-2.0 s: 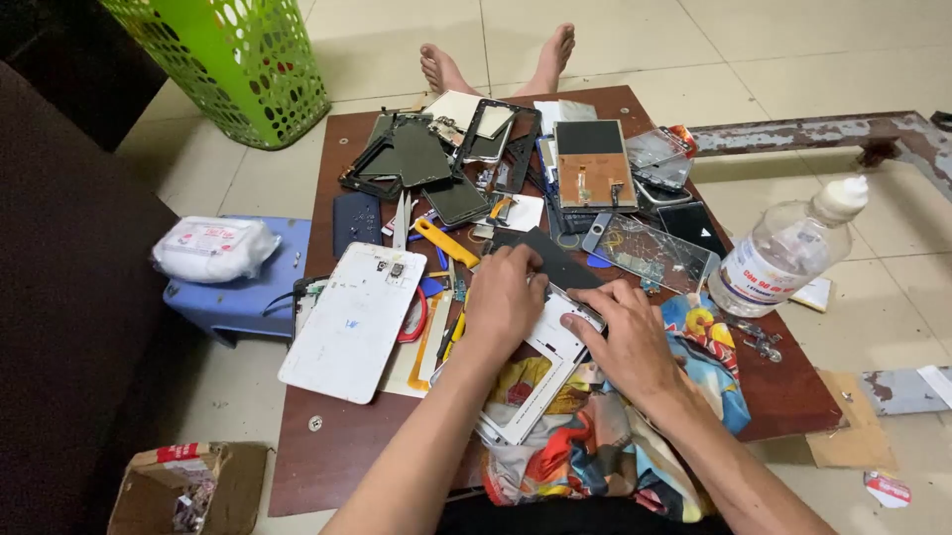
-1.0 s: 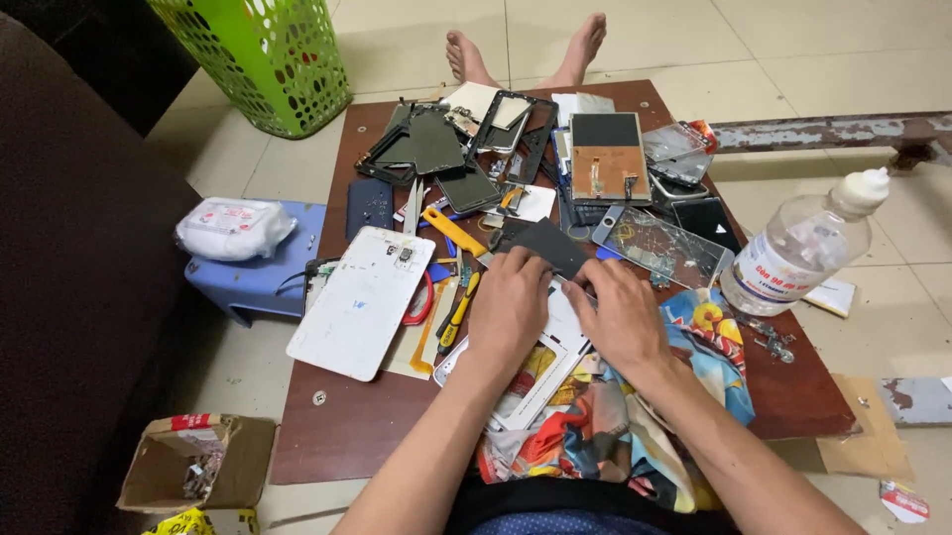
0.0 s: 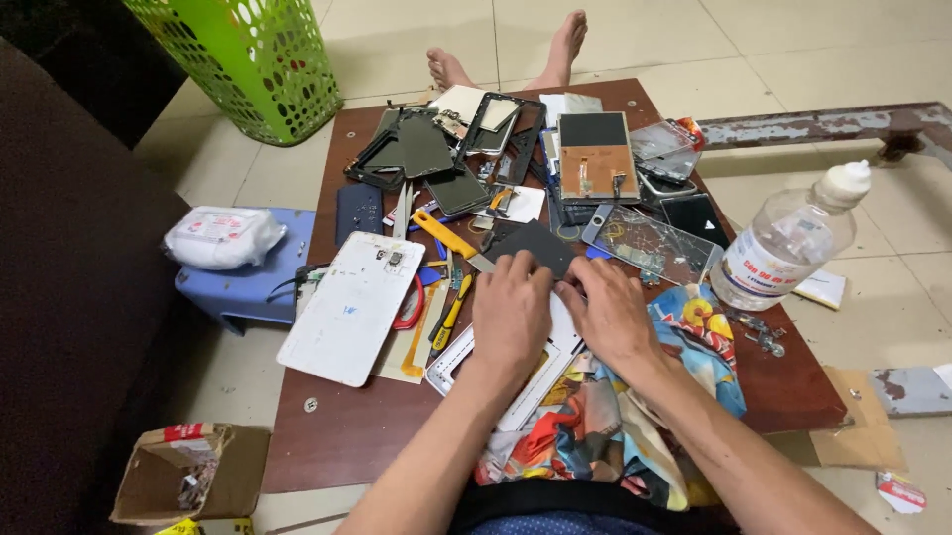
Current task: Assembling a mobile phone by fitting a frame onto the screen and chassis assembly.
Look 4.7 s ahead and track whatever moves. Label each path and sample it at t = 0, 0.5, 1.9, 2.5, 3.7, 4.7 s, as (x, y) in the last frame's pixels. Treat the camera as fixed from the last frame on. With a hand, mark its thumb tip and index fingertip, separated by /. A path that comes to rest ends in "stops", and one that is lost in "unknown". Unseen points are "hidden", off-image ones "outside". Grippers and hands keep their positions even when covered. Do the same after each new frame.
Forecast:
left hand: (548, 281)/(545, 283) (541, 274)/(538, 276) (553, 275)/(555, 277) (544, 272)/(543, 273) (535, 269)/(537, 266) (529, 272)/(537, 266)

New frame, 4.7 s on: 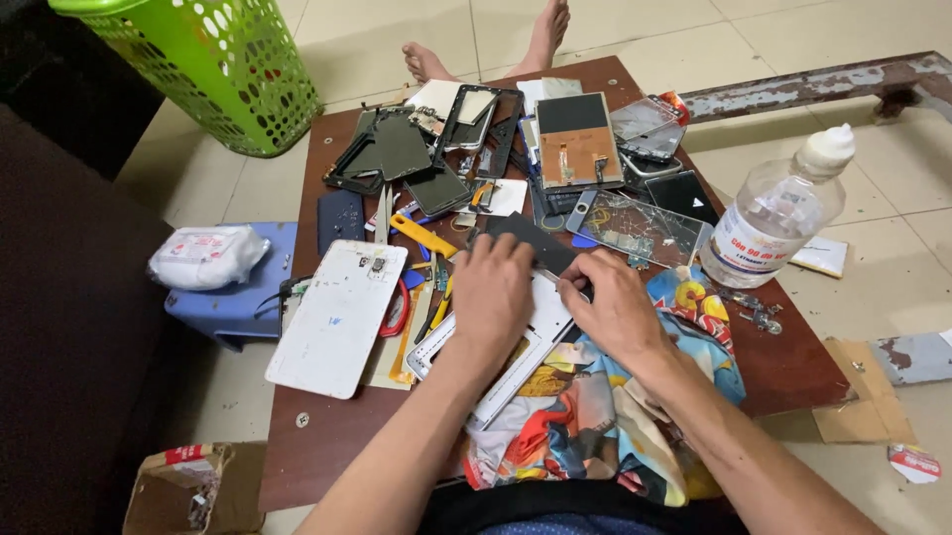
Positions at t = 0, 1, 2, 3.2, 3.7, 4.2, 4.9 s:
white plastic tablet frame: (492, 346) (490, 340) (490, 339) (483, 356) stops
left hand: (515, 269)/(524, 262) (517, 268)/(526, 259) (533, 274)/(533, 269) (508, 274)/(518, 269) (513, 279)/(514, 279) stops
right hand: (561, 286)/(567, 285) (564, 284)/(565, 284) (562, 283)/(565, 283) (553, 295)/(568, 304) stops

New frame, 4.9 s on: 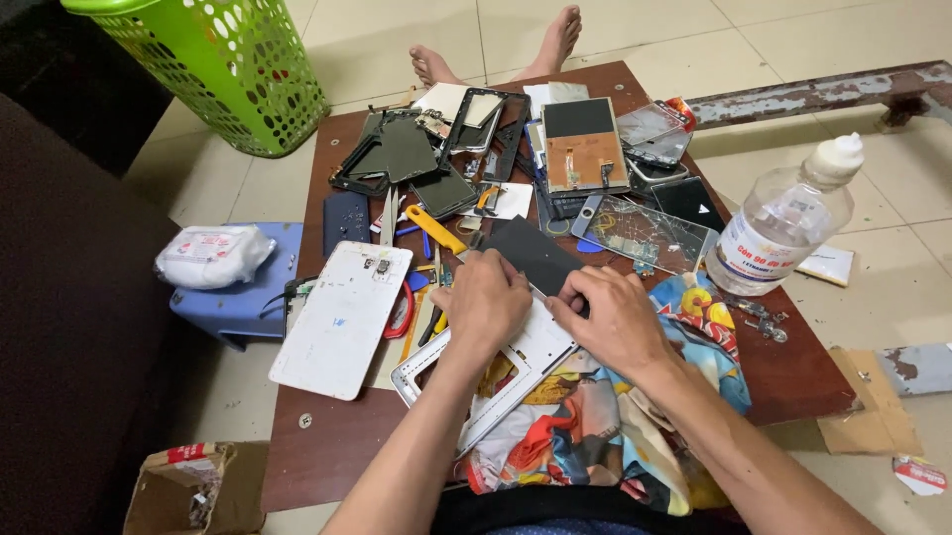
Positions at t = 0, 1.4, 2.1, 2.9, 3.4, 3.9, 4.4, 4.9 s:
white plastic tablet frame: (485, 366) (487, 364) (489, 362) (487, 353) (490, 346) stops

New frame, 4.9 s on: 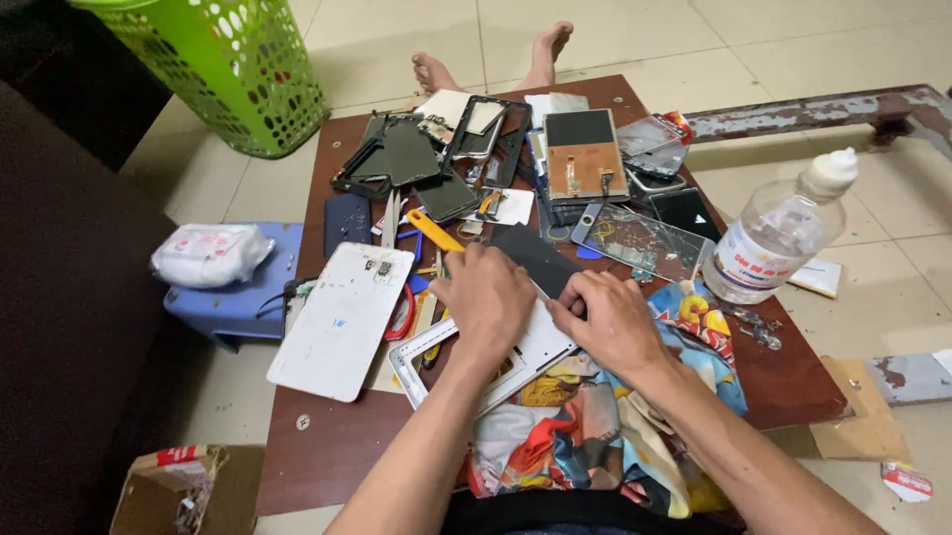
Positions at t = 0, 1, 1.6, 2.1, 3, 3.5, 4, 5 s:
left hand: (517, 276)/(509, 279) (524, 284)/(523, 289) (518, 282)/(517, 287) (525, 290)/(524, 294) (527, 290)/(527, 294) (532, 292)/(528, 294) (534, 291)/(529, 292) (520, 285)/(520, 290)
right hand: (551, 308)/(569, 314) (550, 308)/(566, 311) (559, 322)/(578, 329) stops

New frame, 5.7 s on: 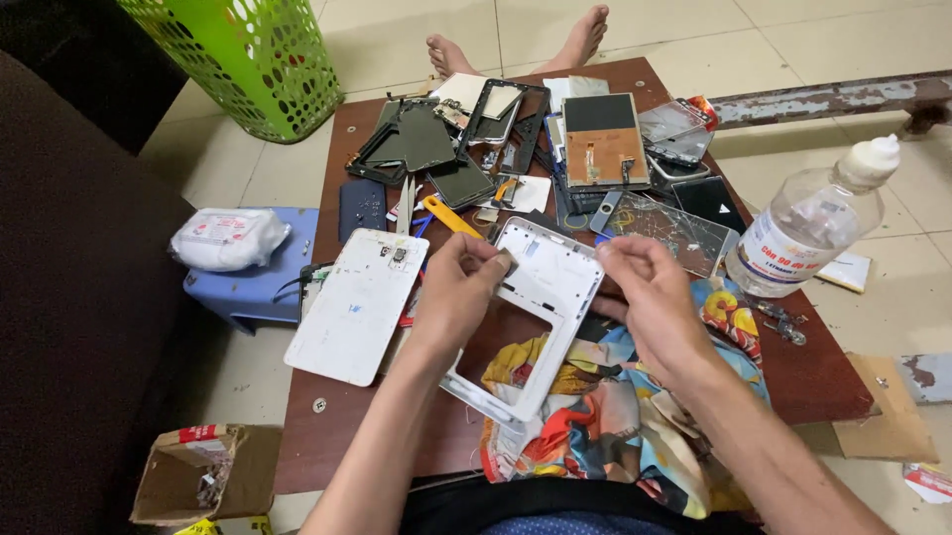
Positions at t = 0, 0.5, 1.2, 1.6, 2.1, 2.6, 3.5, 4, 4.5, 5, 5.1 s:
white plastic tablet frame: (521, 321) (601, 335) (593, 347) (595, 347) (593, 345) (587, 338) (595, 367) (607, 378) stops
yellow-handled knife: (479, 239) (473, 239) (496, 222) (496, 208) (501, 184) (494, 177) stops
left hand: (504, 266)/(501, 263) (473, 233)/(468, 233) (484, 213)/(486, 211) (494, 203)/(493, 203) (474, 182)/(473, 180) (481, 217)/(490, 217) (512, 295)/(513, 293) (537, 297)/(534, 292) (509, 292)/(509, 280) (518, 306)/(520, 298) (523, 305)/(523, 297)
right hand: (600, 247)/(609, 243) (626, 257)/(611, 283) (614, 268)/(601, 286) (617, 259)/(601, 280) (616, 264)/(604, 277) (607, 258)/(598, 266) (585, 283)/(578, 294) (585, 295)/(579, 305) (576, 292)/(577, 294) stops

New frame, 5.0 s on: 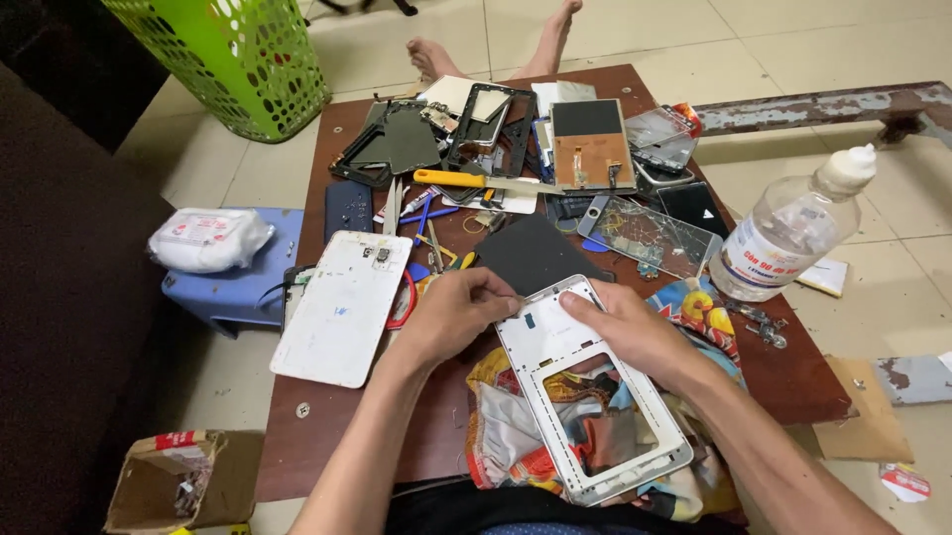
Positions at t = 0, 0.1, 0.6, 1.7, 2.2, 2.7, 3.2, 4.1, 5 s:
left hand: (509, 311)/(511, 303) (514, 310)/(514, 302) (511, 306)/(512, 298) (516, 306)/(517, 301) (507, 310)/(508, 304) (517, 313)/(522, 308) (527, 310)/(530, 304) (548, 303)/(550, 295) (546, 299)/(549, 293)
right hand: (567, 297)/(563, 296) (569, 298)/(564, 296) (572, 296)/(569, 293) (566, 301)/(558, 299) (578, 302)/(572, 300) (568, 308)/(560, 306) (561, 313)/(554, 305) (561, 313)/(552, 310) (545, 317)/(543, 321)

